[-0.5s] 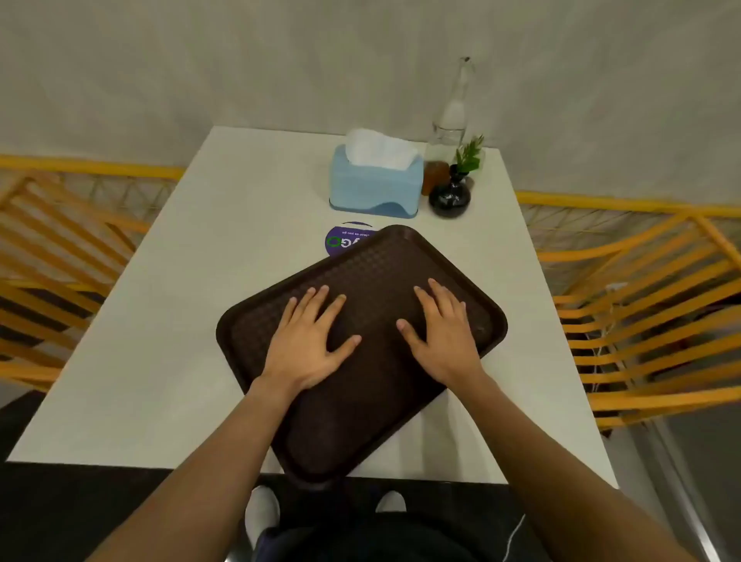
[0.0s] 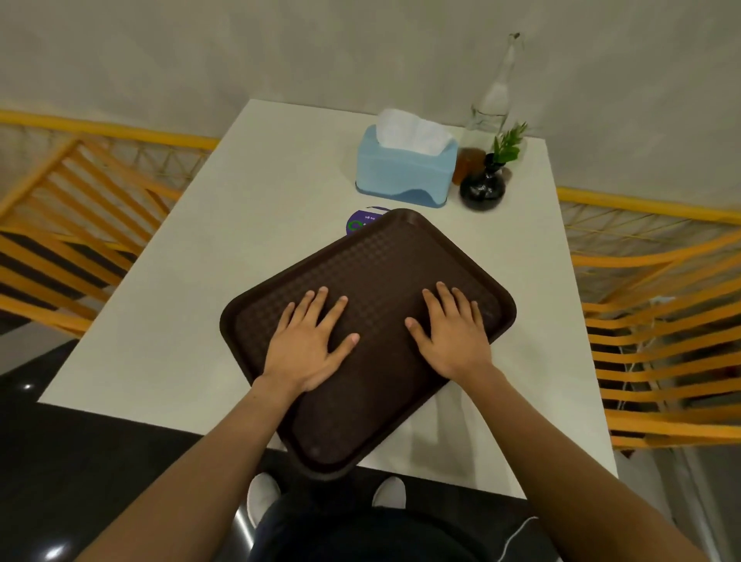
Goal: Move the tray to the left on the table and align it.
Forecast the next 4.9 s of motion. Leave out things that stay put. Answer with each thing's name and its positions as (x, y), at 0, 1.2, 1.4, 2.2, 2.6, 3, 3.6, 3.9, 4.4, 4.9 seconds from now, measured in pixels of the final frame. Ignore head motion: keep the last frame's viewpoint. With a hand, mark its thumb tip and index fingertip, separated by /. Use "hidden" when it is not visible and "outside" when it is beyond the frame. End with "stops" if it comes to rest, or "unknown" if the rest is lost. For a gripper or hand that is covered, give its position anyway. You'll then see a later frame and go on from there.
dark brown plastic tray: (370, 330) (313, 324) (301, 326) (272, 296) (243, 268) (240, 255) (235, 265) stops
left hand: (354, 332)/(342, 294) (225, 318)/(231, 290) (210, 321)/(216, 291) (175, 300)/(176, 271) (150, 269)/(153, 242) (155, 256)/(158, 227) (148, 267)/(150, 240) (147, 263)/(150, 236) (149, 260)/(149, 231) (154, 259)/(151, 229)
right hand: (411, 316)/(427, 290) (390, 332)/(414, 311) (387, 338)/(407, 318) (347, 281)/(364, 263) (316, 260)/(335, 244) (293, 269)/(325, 250) (296, 288)/(323, 267) (295, 286)/(324, 263) (293, 283)/(323, 262) (291, 280)/(323, 260)

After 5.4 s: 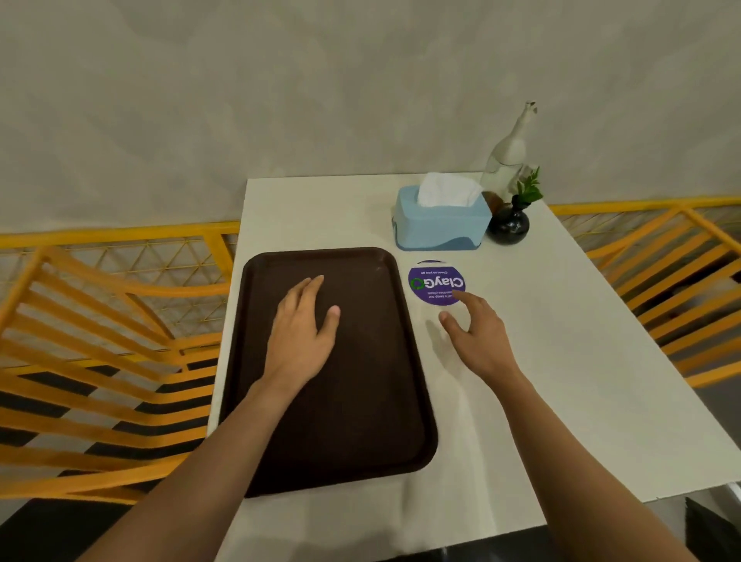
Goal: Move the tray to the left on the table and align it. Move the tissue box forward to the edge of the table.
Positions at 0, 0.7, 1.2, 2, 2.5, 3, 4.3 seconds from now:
light blue tissue box: (441, 216) (440, 217) (431, 220) (406, 197) (331, 192) (297, 213) (289, 179)
left hand: (334, 306)/(318, 274) (445, 239)/(417, 207) (434, 240)/(397, 215) (399, 214)/(373, 199) (314, 208)/(291, 194) (274, 225)/(252, 214) (266, 202)/(245, 187)
right hand: (441, 314)/(456, 293) (480, 227)/(495, 198) (470, 242)/(482, 217) (446, 217)/(451, 205) (366, 210)/(372, 198) (326, 225)/(336, 213) (311, 195)/(325, 192)

